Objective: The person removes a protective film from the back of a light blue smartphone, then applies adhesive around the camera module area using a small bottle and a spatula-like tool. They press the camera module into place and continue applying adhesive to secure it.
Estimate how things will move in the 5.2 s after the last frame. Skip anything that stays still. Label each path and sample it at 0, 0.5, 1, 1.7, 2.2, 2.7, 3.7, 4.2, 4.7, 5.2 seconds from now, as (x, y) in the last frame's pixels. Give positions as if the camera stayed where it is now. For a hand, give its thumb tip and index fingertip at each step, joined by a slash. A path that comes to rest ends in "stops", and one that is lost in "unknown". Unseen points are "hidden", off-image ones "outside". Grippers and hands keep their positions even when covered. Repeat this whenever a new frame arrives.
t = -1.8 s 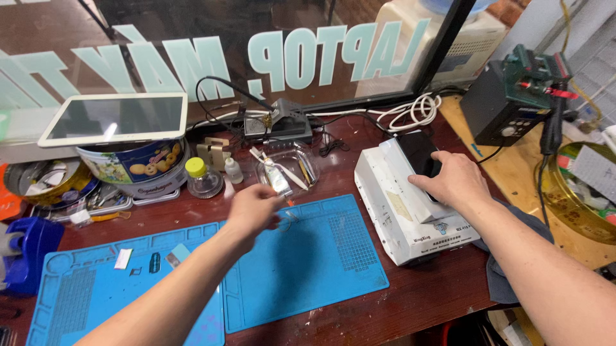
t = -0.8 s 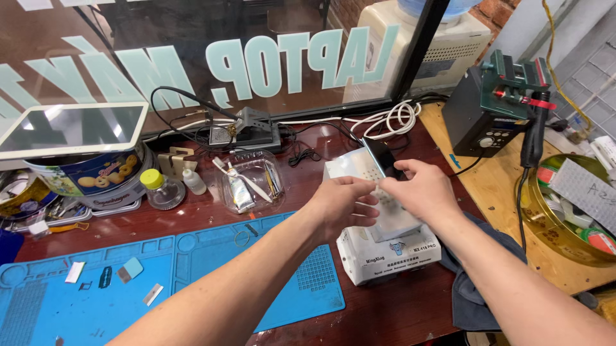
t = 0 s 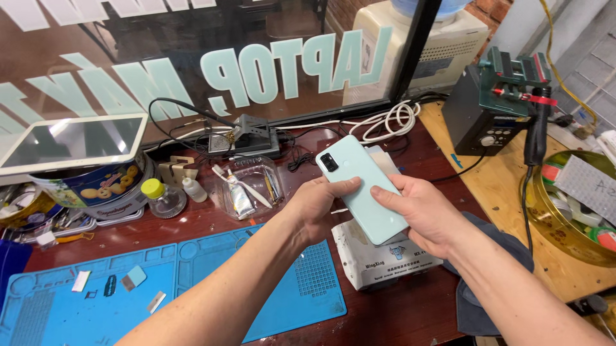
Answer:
light blue smartphone: (364, 188) (248, 227) (201, 252) (301, 210) (373, 189) stops
small blue scraper with metal blade: (134, 279) (134, 279) (134, 279) (219, 224) (338, 189) (342, 196) (353, 183) (364, 163) (397, 149) (388, 160)
left hand: (357, 181)/(359, 179) (243, 222)/(244, 219) (173, 239)/(193, 245) (224, 216)/(229, 219) (332, 181)/(338, 182) (338, 187)/(339, 189) (352, 181)/(346, 179) (362, 167)/(358, 171) (376, 162)/(369, 179) (377, 160)/(374, 166)
right hand: (375, 189)/(360, 187) (256, 226)/(257, 228) (204, 252)/(207, 254) (304, 213)/(306, 205) (387, 174)/(388, 170) (447, 186)/(451, 203) (425, 171)/(418, 163) (370, 169)/(364, 164) (397, 148)/(388, 139) (390, 152)/(378, 152)

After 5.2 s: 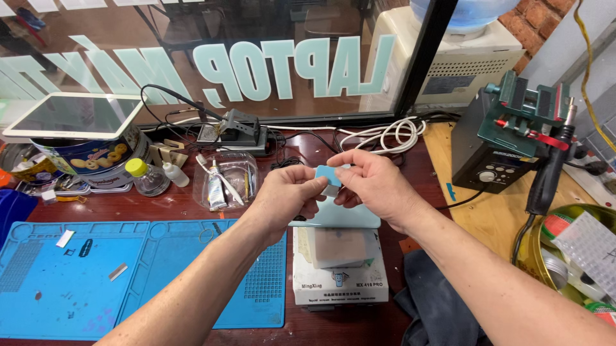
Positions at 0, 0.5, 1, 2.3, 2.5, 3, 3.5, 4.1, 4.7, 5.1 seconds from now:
light blue smartphone: (337, 213) (337, 213) (337, 213) (337, 213) (337, 213) (333, 207) (333, 196) (332, 198) (330, 197) (337, 197)
small blue scraper with metal blade: (329, 180) (297, 180) (236, 201) (226, 223) (224, 226) hidden hidden hidden hidden hidden
thin dark half razor blade: (217, 228) (217, 228) (217, 228) (219, 201) (220, 197) (367, 188) (369, 183) (359, 176) (392, 164) (409, 158)
left hand: (325, 177)/(325, 183) (300, 178)/(297, 204) (202, 202)/(199, 212) (212, 213)/(216, 214) (218, 196)/(219, 192) (306, 203)/(286, 196) (307, 197)/(298, 194) (322, 185)/(312, 184) stops
right hand: (337, 171)/(329, 169) (299, 171)/(299, 176) (238, 204)/(241, 193) (212, 218)/(215, 216) (219, 201)/(225, 195) (373, 189)/(372, 191) (378, 188)/(377, 188) (369, 183)/(370, 178) (366, 180)/(367, 173) (415, 164)/(416, 160)

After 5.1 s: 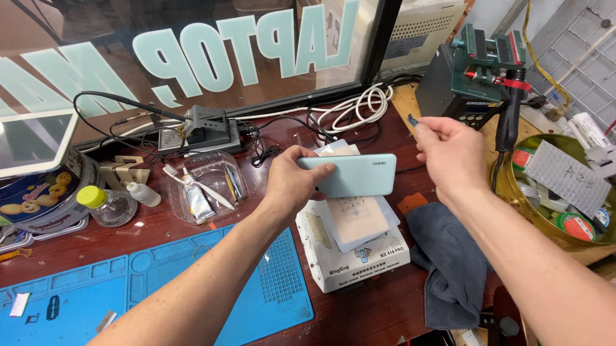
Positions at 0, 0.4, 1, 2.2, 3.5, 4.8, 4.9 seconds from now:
thin dark half razor blade: (413, 120) (355, 160) (346, 164) hidden (350, 165) (342, 165) (341, 162)
left hand: (333, 166)/(318, 164) (337, 165)/(317, 167) (337, 177)/(317, 167) (334, 181)/(315, 162) (335, 184)/(316, 167) stops
right hand: (418, 126)/(417, 121) (362, 160)/(363, 155) (360, 166)/(360, 161) (359, 160)/(357, 156) (362, 167)/(362, 162) (356, 168)/(356, 165) (356, 164)/(356, 161)

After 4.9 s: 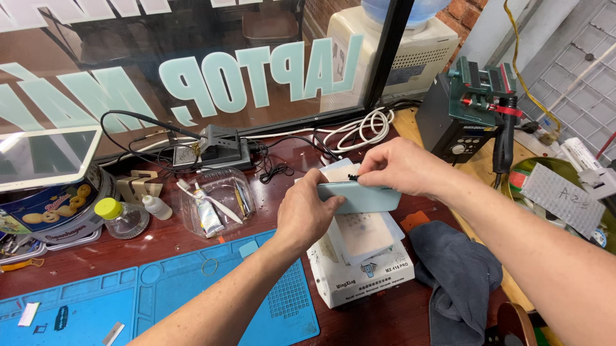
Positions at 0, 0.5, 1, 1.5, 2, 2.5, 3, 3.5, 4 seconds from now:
light blue smartphone: (358, 198) (358, 196) (358, 197) (354, 197) (349, 212) stops
thin dark half razor blade: (352, 177) (384, 182) (379, 181) (401, 149) (352, 161) (198, 264) (154, 306) stops
small white paper packet: (28, 314) (28, 314) (28, 314) (28, 314) (28, 314) (28, 314) (38, 302) (127, 262) (161, 251)
left hand: (342, 202)/(324, 186) (342, 199)/(324, 181) (343, 198)/(324, 181) (339, 195)/(324, 188) (329, 196)/(304, 200) (193, 253)/(196, 260) (52, 307)/(39, 303) (147, 260)/(153, 259) (191, 242)/(199, 243)
right hand: (364, 180)/(363, 178) (389, 181)/(389, 177) (386, 182)/(386, 179) (401, 156)/(401, 154) (356, 169)/(357, 167) (206, 256)/(209, 256) (176, 277)/(184, 269) (155, 268)/(160, 254) (199, 246)/(202, 235)

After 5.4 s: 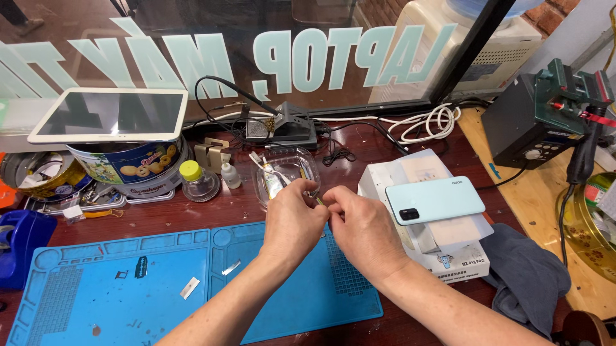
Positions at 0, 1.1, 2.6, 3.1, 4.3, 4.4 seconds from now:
small white paper packet: (320, 201) (331, 218) (187, 241) stops
pink and white blade wrapper: hidden hidden hidden (198, 255) (283, 191) (288, 186)
left hand: (319, 206)/(313, 183) (324, 209)/(330, 211) outside/(78, 345) (198, 243)/(200, 243) (282, 192)/(282, 175) (287, 190)/(288, 174)
right hand: (331, 210)/(327, 200) (337, 214)/(331, 207) (219, 234)/(229, 217) (212, 227)/(212, 226) (293, 199)/(293, 190) (298, 195)/(298, 188)

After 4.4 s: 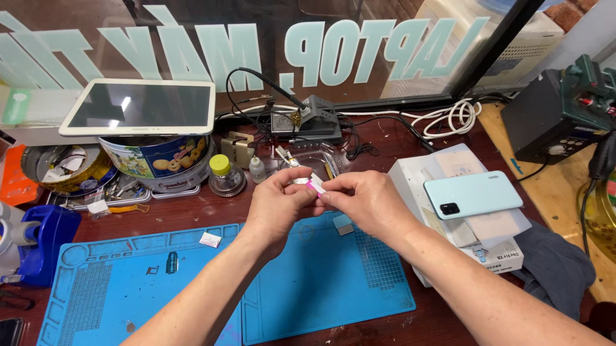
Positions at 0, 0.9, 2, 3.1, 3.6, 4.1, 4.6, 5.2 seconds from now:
light blue smartphone: (473, 194) (473, 194) (539, 177) (466, 168) (494, 190) stops
pink and white blade wrapper: (315, 185) (260, 228) stops
razor blade in white paper with pink edge: hidden (344, 188) (443, 148) (402, 189) (386, 173) (379, 182) (383, 189) (363, 193)
left hand: (313, 189)/(311, 173) (340, 192)/(328, 180) (465, 149)/(461, 153) (400, 193)/(397, 184) (394, 174)/(386, 165) (368, 178)/(372, 165) (371, 181)/(375, 180) (349, 191)/(352, 189)
right hand: (326, 194)/(323, 187) (358, 193)/(356, 177) (571, 137)/(497, 164) (436, 182)/(445, 161) (400, 177)/(400, 167) (386, 180)/(384, 176) (392, 178)/(387, 178) (373, 195)/(378, 197)

